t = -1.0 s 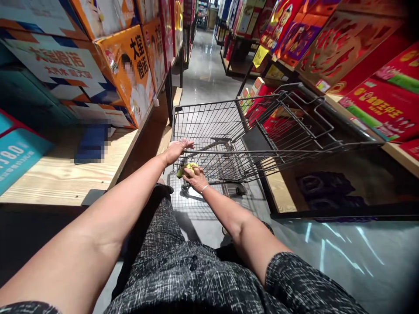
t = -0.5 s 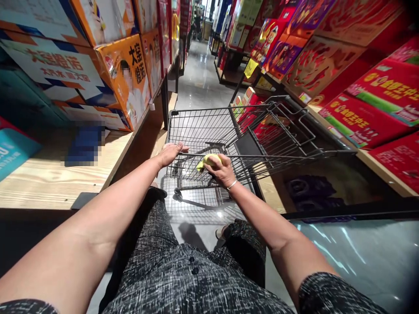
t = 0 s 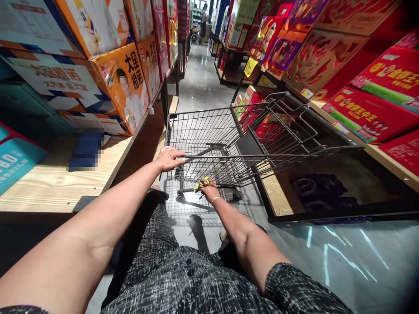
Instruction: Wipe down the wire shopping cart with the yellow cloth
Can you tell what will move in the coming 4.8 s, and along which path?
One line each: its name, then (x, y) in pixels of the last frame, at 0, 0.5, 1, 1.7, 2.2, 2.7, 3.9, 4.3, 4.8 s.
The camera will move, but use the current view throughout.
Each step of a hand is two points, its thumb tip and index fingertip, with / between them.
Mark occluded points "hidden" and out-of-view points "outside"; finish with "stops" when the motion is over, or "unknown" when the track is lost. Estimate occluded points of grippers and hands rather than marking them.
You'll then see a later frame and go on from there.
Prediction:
yellow cloth: (202, 183) (242, 155) (220, 172) (243, 149) (243, 158) (278, 165) (238, 171) (227, 171) (237, 182)
left hand: (185, 159)/(188, 156) (185, 163)/(187, 156) (213, 169)/(214, 154) (201, 163)/(206, 156) (198, 158)/(197, 156) (208, 154)/(209, 150) (206, 164)/(220, 156) (207, 163)/(217, 156) (207, 162)/(216, 153)
right hand: (205, 188)/(199, 188) (242, 163)/(237, 157) (225, 181)/(219, 174) (244, 159)/(240, 150) (247, 169)/(241, 159) (278, 178)/(276, 165) (240, 180)/(234, 174) (228, 182)/(221, 176) (239, 189)/(233, 184)

